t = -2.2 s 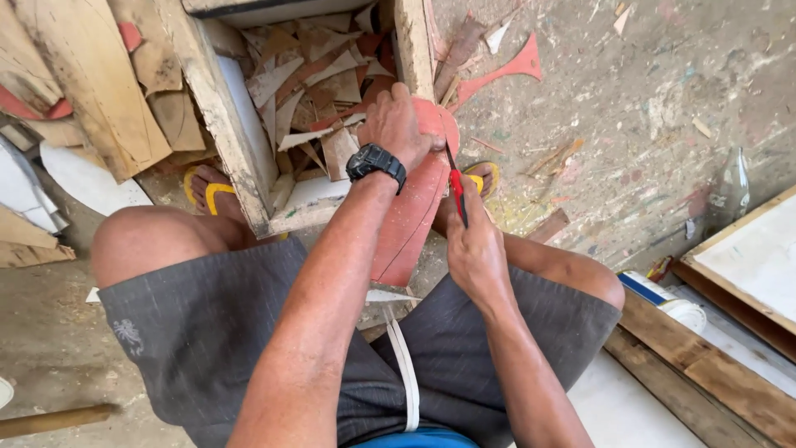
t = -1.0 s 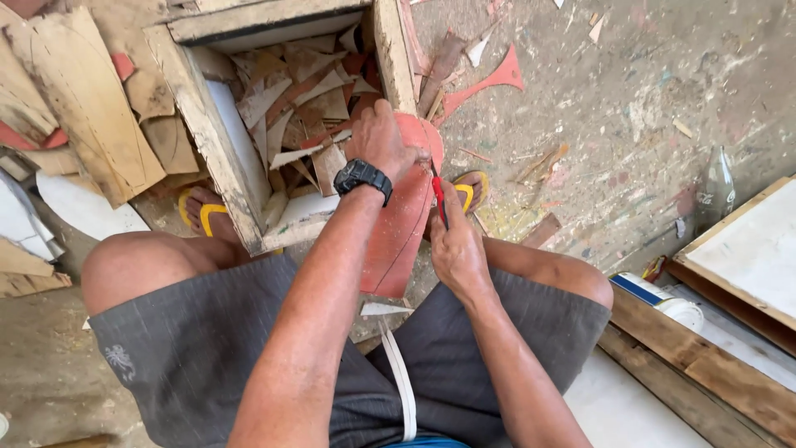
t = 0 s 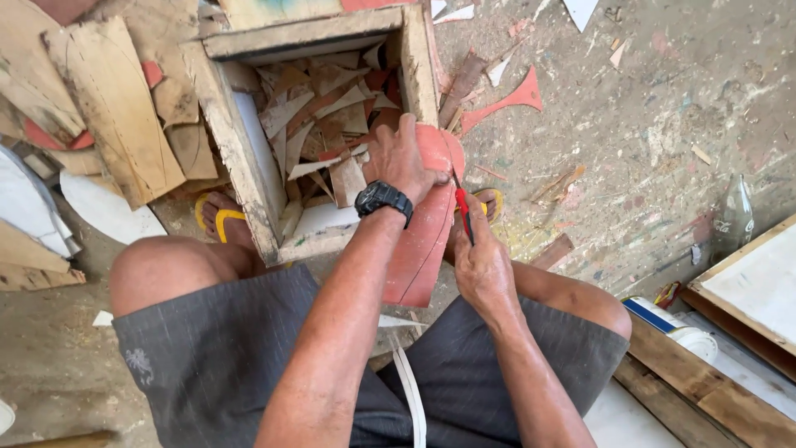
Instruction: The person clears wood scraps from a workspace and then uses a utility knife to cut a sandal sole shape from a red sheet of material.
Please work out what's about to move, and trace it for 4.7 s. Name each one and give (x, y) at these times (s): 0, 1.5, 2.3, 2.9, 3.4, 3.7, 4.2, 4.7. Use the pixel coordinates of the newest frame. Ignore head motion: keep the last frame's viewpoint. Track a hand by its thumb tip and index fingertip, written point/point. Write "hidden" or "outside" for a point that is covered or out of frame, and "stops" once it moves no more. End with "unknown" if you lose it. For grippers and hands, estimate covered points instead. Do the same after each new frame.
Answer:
red-handled narrow saw knife: (461, 200) (486, 272) (470, 233) (480, 273) (461, 204) (459, 202) (473, 240) (471, 251)
left hand: (448, 179)/(413, 123) (449, 176)/(412, 121) (454, 183)/(416, 127) (449, 182)/(414, 128) (446, 173)/(408, 110) (448, 182)/(410, 102) (451, 184)/(408, 107) (448, 182)/(409, 110)
right hand: (461, 238)/(464, 195) (490, 321)/(498, 275) (466, 266)/(473, 225) (482, 318)/(488, 271) (453, 234)/(459, 194) (451, 233)/(458, 192) (474, 274)/(471, 234) (469, 290)/(475, 241)

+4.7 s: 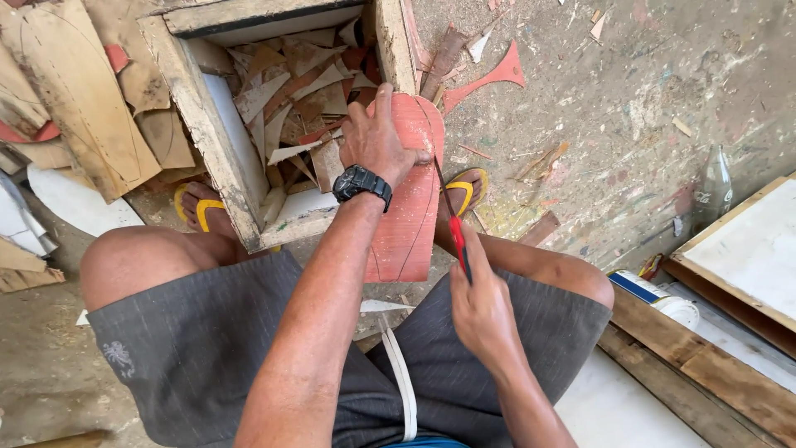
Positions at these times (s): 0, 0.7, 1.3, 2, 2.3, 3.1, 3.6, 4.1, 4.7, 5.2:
red-handled narrow saw knife: (455, 225) (452, 221) (443, 189) (454, 215) (450, 241) (443, 185) (449, 195) (441, 190) (438, 177) (441, 180)
red sheet with sole outline: (403, 189) (404, 188) (405, 189) (403, 184) (405, 181) (404, 182) (406, 177) (403, 182) (400, 175) (394, 170)
left hand: (431, 158)/(388, 85) (432, 161)/(387, 90) (431, 154)/(383, 82) (427, 162)/(366, 78) (428, 160)/(372, 78) (428, 159)/(371, 82) (429, 162)/(371, 81) (428, 161)/(372, 82) (422, 145)/(360, 64) (411, 170)/(428, 137)
right hand: (455, 264)/(459, 215) (452, 257)/(458, 216) (439, 219)/(443, 181) (455, 250)/(458, 207) (452, 279)/(455, 234) (444, 213)/(443, 174) (448, 231)/(455, 189) (441, 217)/(442, 178) (436, 206)/(443, 167) (433, 208)/(439, 167)

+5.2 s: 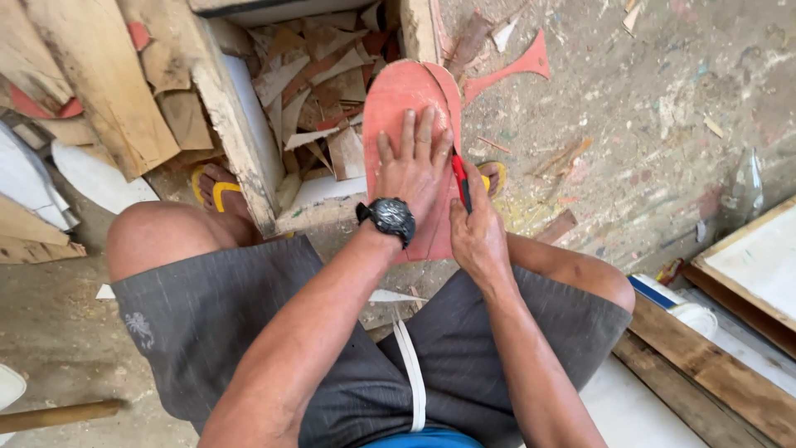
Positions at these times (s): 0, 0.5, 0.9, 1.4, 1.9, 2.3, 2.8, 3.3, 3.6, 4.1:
red-handled narrow saw knife: (460, 173) (469, 213) (464, 206) (457, 181) (461, 178) (477, 263) (460, 188) (463, 197) stops
right hand: (450, 201)/(459, 159) (463, 246)/(473, 206) (457, 239)/(466, 193) (454, 211)/(462, 169) (454, 197)/(460, 164) (474, 308)/(489, 262) (454, 219)/(461, 175) (455, 221)/(464, 182) (454, 229)/(465, 187) (451, 226)/(459, 183)

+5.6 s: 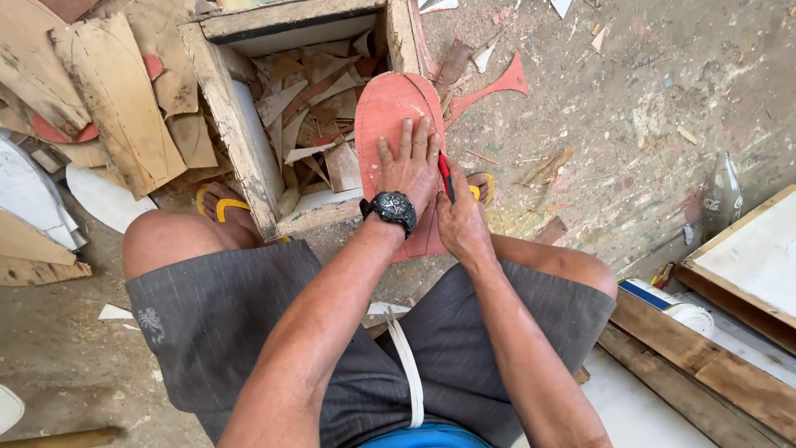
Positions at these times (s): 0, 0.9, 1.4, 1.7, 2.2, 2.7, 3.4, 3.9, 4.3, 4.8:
red-handled narrow saw knife: (444, 171) (443, 184) (455, 226) (444, 189) (455, 225) (450, 228) (445, 195) (455, 239) (443, 189) (444, 181)
right hand: (435, 193)/(442, 156) (436, 209)/(443, 173) (452, 253)/(460, 215) (437, 215)/(446, 177) (454, 253)/(461, 212) (443, 259)/(453, 214) (438, 220)/(446, 183) (453, 274)/(461, 230) (436, 211)/(444, 175) (435, 204)/(441, 168)

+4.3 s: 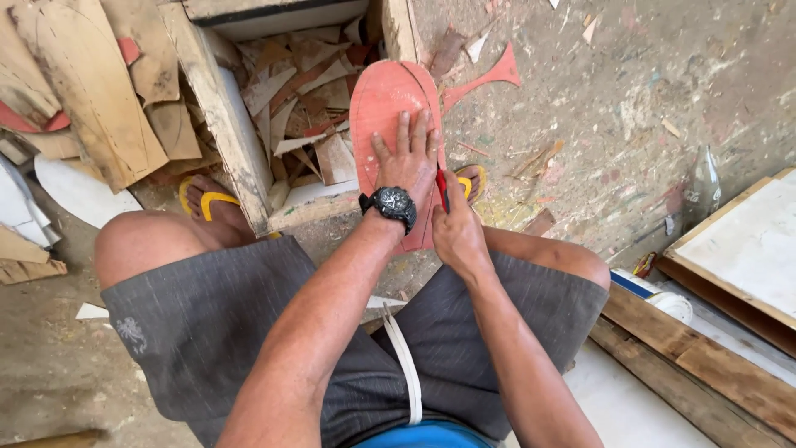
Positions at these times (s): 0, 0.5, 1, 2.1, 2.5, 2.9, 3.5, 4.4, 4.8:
red-handled narrow saw knife: (442, 183) (442, 174) (455, 228) (441, 186) (453, 239) (442, 186) (441, 181) stops
right hand: (434, 205)/(442, 169) (434, 198)/(439, 161) (454, 261)/(462, 217) (436, 206)/(441, 170) (452, 277)/(459, 231) (434, 207)/(441, 171) (436, 200)/(442, 164) (432, 206)/(439, 169) (435, 202)/(442, 163)

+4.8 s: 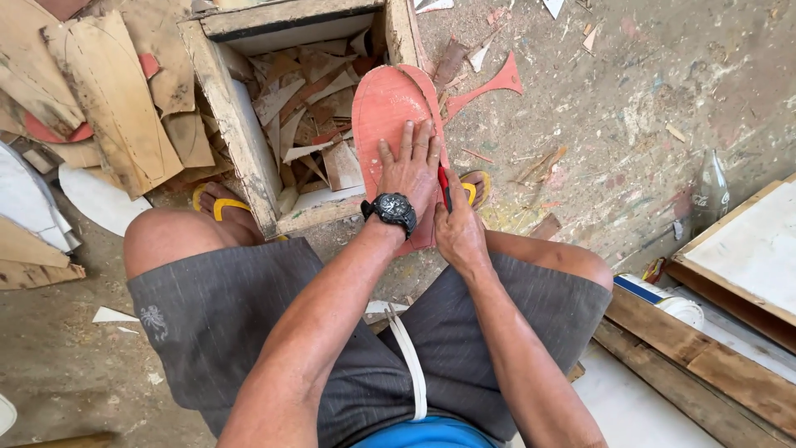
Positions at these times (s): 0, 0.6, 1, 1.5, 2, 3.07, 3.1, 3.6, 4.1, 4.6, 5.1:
red-handled narrow saw knife: (443, 182) (459, 239) (445, 191) (445, 194) (444, 202) (454, 193) (453, 196) (452, 192) (448, 210) stops
left hand: (420, 170)/(436, 137) (419, 166)/(435, 136) (423, 159)/(436, 136) (426, 160)/(437, 135) (431, 167)/(442, 136) (313, 290)/(290, 276) (313, 291)/(290, 275) (319, 293)/(301, 276) (324, 287)/(310, 269) (310, 260)/(287, 231) (317, 261)/(299, 232)
right hand: (438, 205)/(444, 167) (456, 274)/(464, 229) (441, 213)/(447, 177) (439, 216)/(446, 181) (437, 213)/(448, 176) (448, 218)/(449, 185) (447, 220)/(454, 185) (444, 219)/(453, 188) (435, 236)/(449, 197) (435, 239)/(449, 198) (430, 235)/(444, 194)

